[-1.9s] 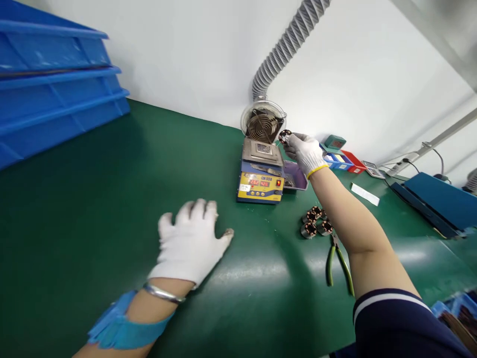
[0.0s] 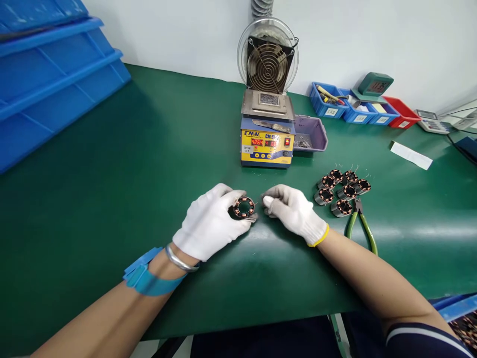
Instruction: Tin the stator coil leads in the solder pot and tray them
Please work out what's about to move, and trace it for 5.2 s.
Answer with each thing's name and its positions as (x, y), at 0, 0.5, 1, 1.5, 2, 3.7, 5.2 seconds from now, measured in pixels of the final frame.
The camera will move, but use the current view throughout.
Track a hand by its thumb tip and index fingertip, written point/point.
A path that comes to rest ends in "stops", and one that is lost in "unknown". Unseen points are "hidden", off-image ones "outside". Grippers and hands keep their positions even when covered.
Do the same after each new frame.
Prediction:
copper-wound stator: (243, 208) (244, 208) (251, 199) (255, 198) (287, 118) (209, 173) (281, 84)
left hand: (252, 214)/(245, 198) (249, 215)/(248, 188) (249, 212)/(247, 208) (218, 179)/(230, 195) (242, 189)/(246, 203) (221, 183)/(210, 160) (252, 196)/(241, 174)
right hand: (264, 198)/(263, 199) (251, 206)/(249, 194) (254, 209)/(258, 189) (254, 206)/(261, 188) (291, 120)/(295, 114) (213, 173)/(220, 184) (282, 87)/(287, 84)

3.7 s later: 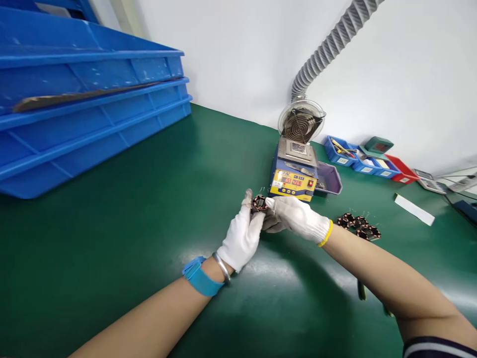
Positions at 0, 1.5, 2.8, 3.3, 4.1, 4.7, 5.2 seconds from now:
copper-wound stator: (356, 251) (356, 251) (356, 251) (356, 251) (358, 244) (349, 234) (350, 229)
copper-wound stator: (259, 205) (312, 143) (367, 266) stops
green-handled cutters: (362, 289) (362, 289) (386, 275) (405, 280) (419, 273) stops
bunch of copper-wound stators: (364, 228) (364, 228) (364, 228) (364, 228) (357, 234) (352, 227) (350, 224)
left hand: (261, 213)/(251, 191) (283, 228)/(271, 206) (287, 239)/(274, 217) (288, 244)/(274, 220) unknown
right hand: (261, 205)/(262, 214) (311, 144)/(314, 142) (367, 307)/(365, 282) (397, 305)/(397, 301) (348, 254)/(357, 224) (338, 244)/(347, 219) (338, 237)/(348, 225)

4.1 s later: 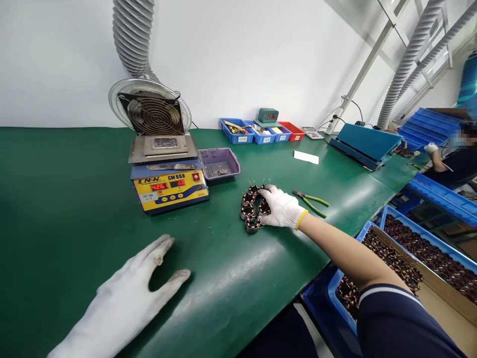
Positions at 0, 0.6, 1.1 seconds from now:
copper-wound stator: (264, 207) (255, 203) (254, 198)
bunch of copper-wound stators: (266, 198) (260, 195) (257, 192)
right hand: (260, 220)/(260, 191) (248, 217)/(253, 190) (246, 212)/(255, 195)

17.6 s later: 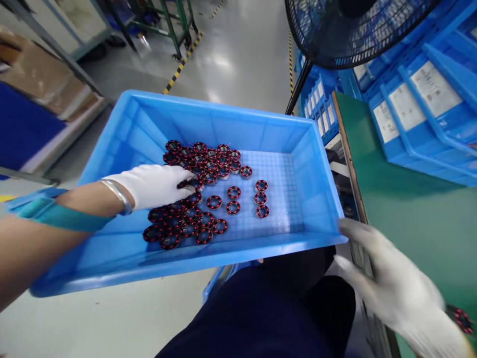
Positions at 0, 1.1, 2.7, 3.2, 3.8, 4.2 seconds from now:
pair of red-wound stators: (262, 205) (259, 208) (459, 323) hidden hidden hidden
right hand: (324, 239)/(314, 212) (253, 216)/(260, 205) outside (353, 272)/(357, 243) (316, 273)/(318, 253) (292, 247)/(285, 210)

